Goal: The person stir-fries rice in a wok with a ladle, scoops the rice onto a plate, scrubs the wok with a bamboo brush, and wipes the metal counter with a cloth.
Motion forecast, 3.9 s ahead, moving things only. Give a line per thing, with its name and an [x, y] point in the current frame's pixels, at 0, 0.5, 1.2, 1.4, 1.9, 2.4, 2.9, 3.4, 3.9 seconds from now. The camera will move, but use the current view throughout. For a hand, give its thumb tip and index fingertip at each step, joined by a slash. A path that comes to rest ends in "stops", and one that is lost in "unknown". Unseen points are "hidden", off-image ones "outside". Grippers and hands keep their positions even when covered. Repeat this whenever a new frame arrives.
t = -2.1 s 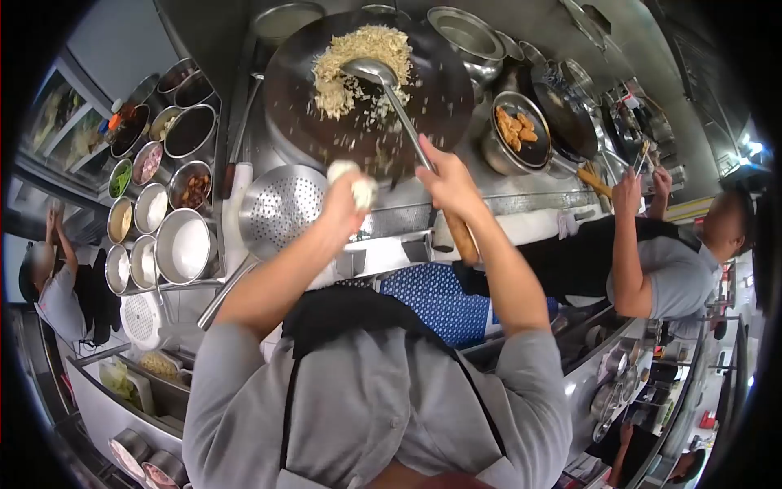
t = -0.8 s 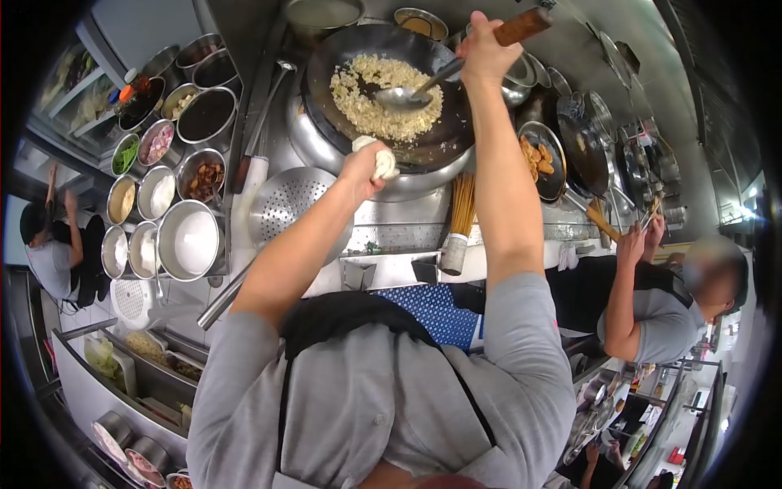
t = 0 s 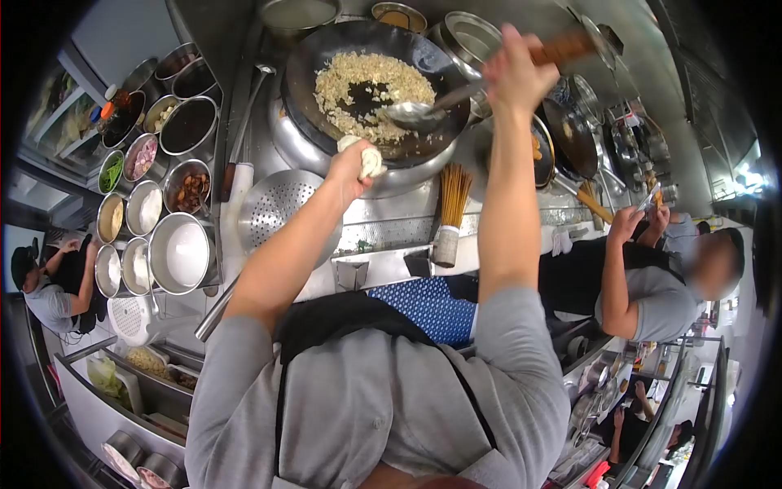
black wok: [376, 94] [373, 97] [375, 114] [380, 115] [373, 93] [377, 98] [387, 124] [388, 115] [390, 126]
steel ladle with wooden handle: [470, 89] [438, 89] [478, 108] [432, 87] [424, 155] [439, 195] [442, 171] [447, 164] [445, 183]
white bunched cloth: [364, 156] [366, 155] [373, 174] [361, 217] [366, 157] [369, 158] [367, 205] [366, 200] [367, 214]
fried rice: [371, 93] [375, 98] [375, 125] [379, 84] [362, 84] [370, 90] [398, 82] [395, 89] [395, 93]
left hand: [371, 144]/[374, 148] [369, 142]/[372, 146] [376, 163]/[375, 167] [371, 205]/[374, 198] [372, 144]/[374, 149] [373, 146]/[375, 147] [372, 190]/[374, 187] [368, 184]/[369, 182] [375, 194]/[375, 195]
right hand: [505, 33]/[513, 61] [484, 54]/[481, 68] outside/[546, 5] [407, 72]/[428, 66] [443, 207]/[444, 175] [462, 251]/[462, 213] [457, 212]/[459, 175] [461, 196]/[461, 160] [460, 228]/[463, 189]

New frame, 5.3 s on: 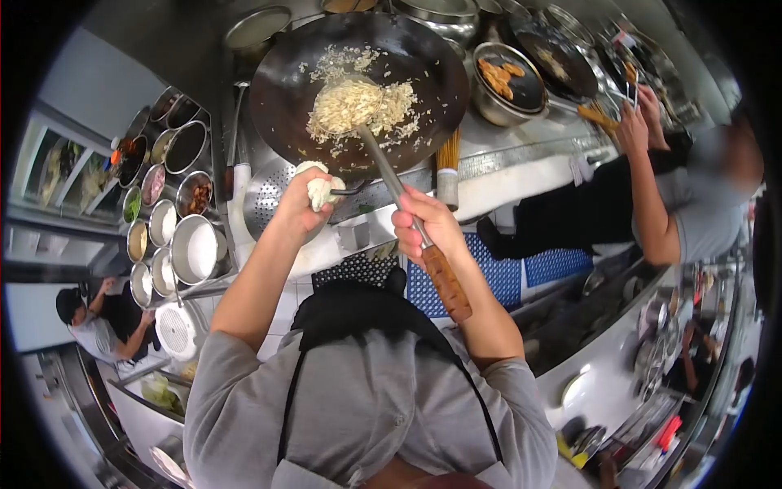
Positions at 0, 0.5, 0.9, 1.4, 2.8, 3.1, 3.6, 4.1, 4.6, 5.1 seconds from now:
black wok: [359, 98] [374, 226] [421, 312] [444, 298] [397, 306] [390, 310] [384, 304] [396, 292] [388, 300] [370, 307]
steel ladle with wooden handle: [397, 189] [389, 358] [442, 443] [543, 413] [418, 353] [410, 346] [376, 352] [390, 383] [363, 378] [375, 403]
white bunched cloth: [320, 187] [276, 276] [311, 279] [339, 273] [313, 279] [309, 279] [307, 276] [304, 284] [318, 280] [288, 275]
fried rice: [357, 108] [376, 237] [409, 316] [431, 305] [388, 300] [381, 302] [370, 301] [417, 292] [405, 296] [388, 302]
left hand: [327, 172]/[331, 175] [281, 269]/[284, 270] [323, 278]/[322, 284] [353, 275]/[352, 277] [326, 283]/[322, 282] [322, 283]/[318, 281] [317, 278]/[313, 280] [315, 285]/[326, 284] [331, 284]/[328, 283] [316, 273]/[312, 274]
right hand: [407, 196]/[394, 187] [398, 408]/[395, 382] [445, 461]/[439, 445] [526, 410]/[532, 408] [383, 365]/[416, 362] [379, 364]/[415, 357] [342, 374]/[371, 364] [348, 411]/[385, 406] [343, 398]/[377, 386] [346, 423]/[384, 417]

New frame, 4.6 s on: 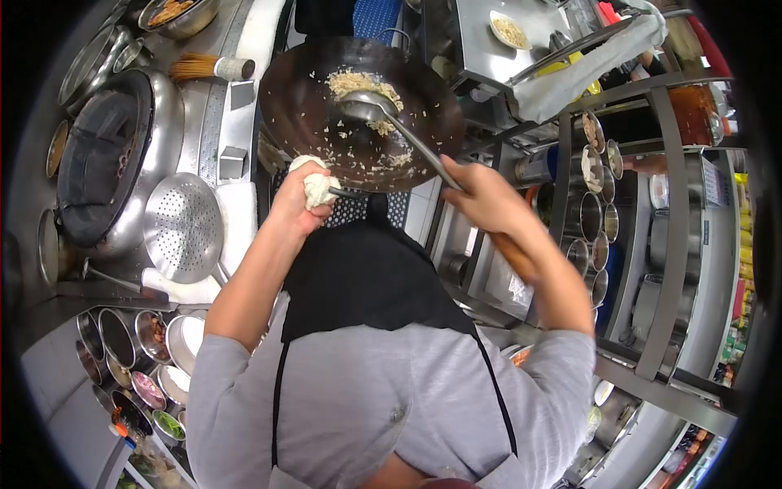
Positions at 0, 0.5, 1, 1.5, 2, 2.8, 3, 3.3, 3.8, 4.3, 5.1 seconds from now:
black wok: [362, 114] [364, 122] [374, 98] [369, 115] [379, 123] [373, 106] [318, 88] [158, 106] [97, 181] [97, 176] [100, 166]
steel ladle with wooden handle: [434, 163] [465, 149] [467, 130] [404, 130] [458, 154] [487, 107] [542, 76] [542, 63] [539, 58] [543, 63] [523, 67]
white bunched cloth: [316, 183] [301, 204] [335, 165] [324, 168] [334, 173] [285, 179] [229, 211] [142, 254] [109, 271] [109, 258] [111, 251]
fried rice: [364, 90] [362, 98] [366, 79] [354, 75] [405, 105] [405, 36] [508, 14] [526, 33] [520, 31] [522, 32] [508, 34]
left hand: [324, 169]/[323, 173] [308, 170]/[309, 174] [342, 146]/[342, 152] [333, 154]/[332, 161] [343, 161]/[341, 166] [288, 160]/[293, 165] [225, 188]/[246, 209] [132, 229]/[148, 227] [99, 251]/[114, 249] [98, 240]/[111, 235] [100, 233]/[112, 230]
right hand: [451, 190]/[446, 152] [481, 183]/[482, 149] [474, 157]/[476, 133] [421, 138]/[402, 135] [469, 160]/[468, 162] [512, 135]/[494, 118] [549, 89]/[541, 84] [537, 60]/[536, 62] [537, 59]/[535, 61] [541, 64]/[539, 64] [514, 86]/[527, 76]

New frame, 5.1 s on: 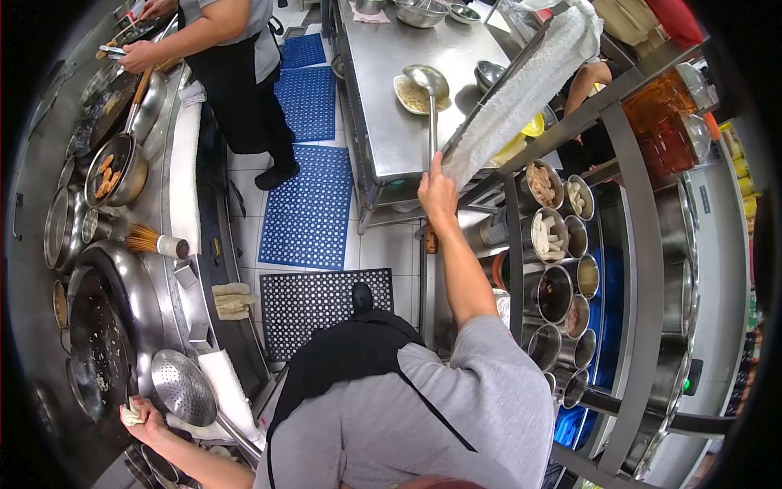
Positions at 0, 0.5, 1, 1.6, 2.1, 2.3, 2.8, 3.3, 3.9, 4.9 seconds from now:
black wok: [100, 345] [100, 351] [110, 360] [116, 357] [108, 321] stops
steel ladle with wooden handle: [433, 144] [376, 170] [83, 281] [127, 319] [113, 286] [118, 286] [96, 282] [60, 273] [53, 288] [56, 224]
white bunched cloth: [132, 414] [140, 412] [149, 395] [154, 359] [139, 332] [139, 328] [127, 305] [127, 306] [128, 306] [208, 405]
left hand: [120, 403]/[127, 400] [126, 402]/[136, 395] [136, 387]/[139, 383] [141, 358]/[145, 357] [128, 329]/[133, 328] [129, 325]/[133, 324] [132, 297]/[118, 307] [132, 297]/[122, 309] [131, 296]/[123, 307] [201, 397]/[201, 413]
right hand: [426, 175]/[441, 154] [377, 222]/[378, 211] [114, 308]/[120, 308] [163, 310]/[180, 308] [147, 270]/[161, 263] [143, 268]/[158, 259] [119, 261]/[135, 264] [82, 267]/[82, 268] [48, 293]/[47, 295] [62, 231]/[66, 226]

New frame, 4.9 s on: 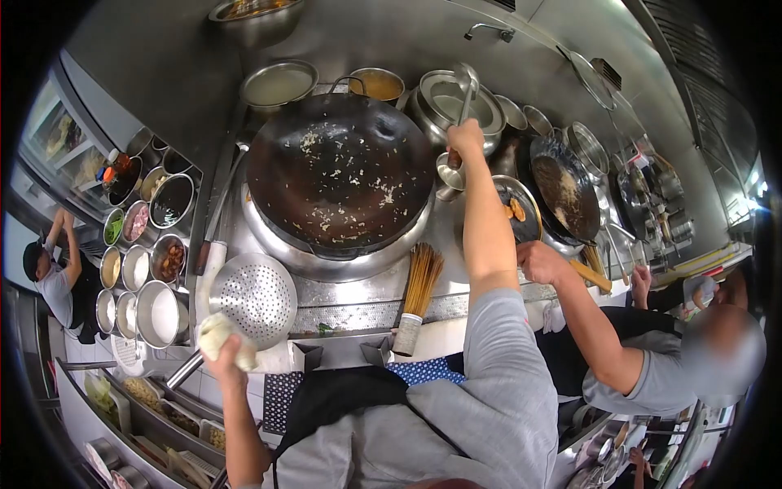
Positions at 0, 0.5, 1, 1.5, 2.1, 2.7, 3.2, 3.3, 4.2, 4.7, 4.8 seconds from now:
steel ladle with wooden handle: [464, 116] [477, 120] [385, 265] [446, 155] [482, 130] [382, 235] [304, 257] [304, 254] [292, 262] [285, 256] [282, 257]
white bunched cloth: [225, 340] [211, 343] [338, 246] [307, 267] [222, 345] [348, 218] [263, 243] [265, 249] [257, 259] stops
bamboo wok brush: [417, 298] [417, 298] [417, 298] [417, 298] [417, 298] [417, 298] [417, 298] [417, 298] [417, 298] [434, 310] [429, 291]
left hand: [233, 339]/[216, 319] [200, 333]/[208, 322] [331, 230]/[338, 232] [306, 247]/[315, 252] [215, 339]/[222, 322] [324, 196]/[369, 205] [260, 233]/[299, 242] [255, 236]/[297, 249] [245, 245]/[286, 256] [246, 234]/[275, 240] [242, 234]/[273, 243]
right hand: [455, 128]/[458, 133] [494, 120]/[482, 121] [399, 283]/[401, 286] [438, 189]/[443, 176] [488, 125]/[489, 128] [403, 235]/[398, 241] [388, 374]/[385, 378] [399, 346]/[396, 344] [413, 372]/[412, 385] [431, 339]/[448, 314] [428, 332]/[448, 302]

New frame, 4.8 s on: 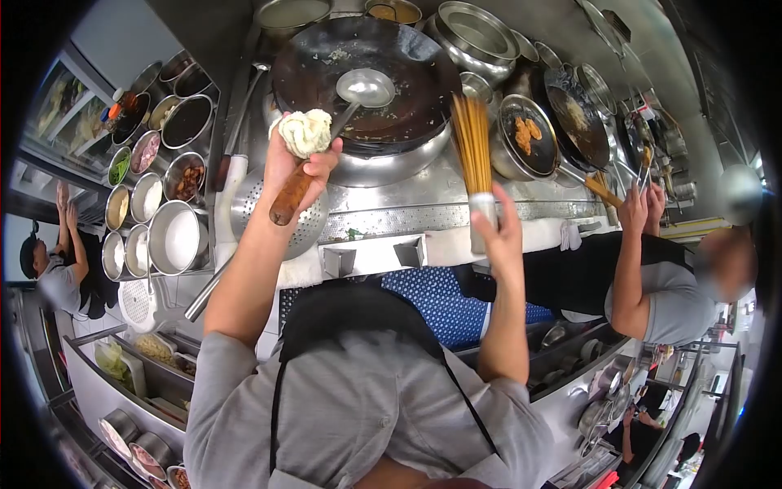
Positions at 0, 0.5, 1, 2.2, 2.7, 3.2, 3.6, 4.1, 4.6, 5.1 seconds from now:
steel ladle with wooden handle: [332, 134] [322, 142] [328, 138] [328, 139] [326, 139] [341, 153] [343, 144] [263, 123] [254, 106] [261, 116]
white bunched cloth: [304, 132] [300, 139] [310, 143] [307, 136] [308, 131] [312, 144] [312, 136] [250, 179] [242, 180] [234, 176]
bamboo wok brush: [477, 171] [385, 95] [404, 92] [376, 107] [407, 89] [366, 101] [388, 95] [447, 72] [439, 56] [423, 51]
left hand: [289, 114]/[323, 120] [282, 120]/[318, 129] [289, 123]/[324, 132] [287, 120]/[324, 118] [291, 105]/[324, 120] [293, 135]/[330, 133] [300, 123]/[335, 126] [251, 195]/[239, 168] [246, 190]/[230, 172] [221, 190]/[219, 170]
right hand: [476, 213]/[490, 187] [406, 125]/[401, 107] [428, 114]/[428, 104] [393, 114]/[391, 106] [423, 108]/[422, 100] [389, 116]/[387, 108] [411, 110]/[409, 102] [476, 96]/[478, 78] [467, 89]/[478, 74] [453, 67]/[459, 55]

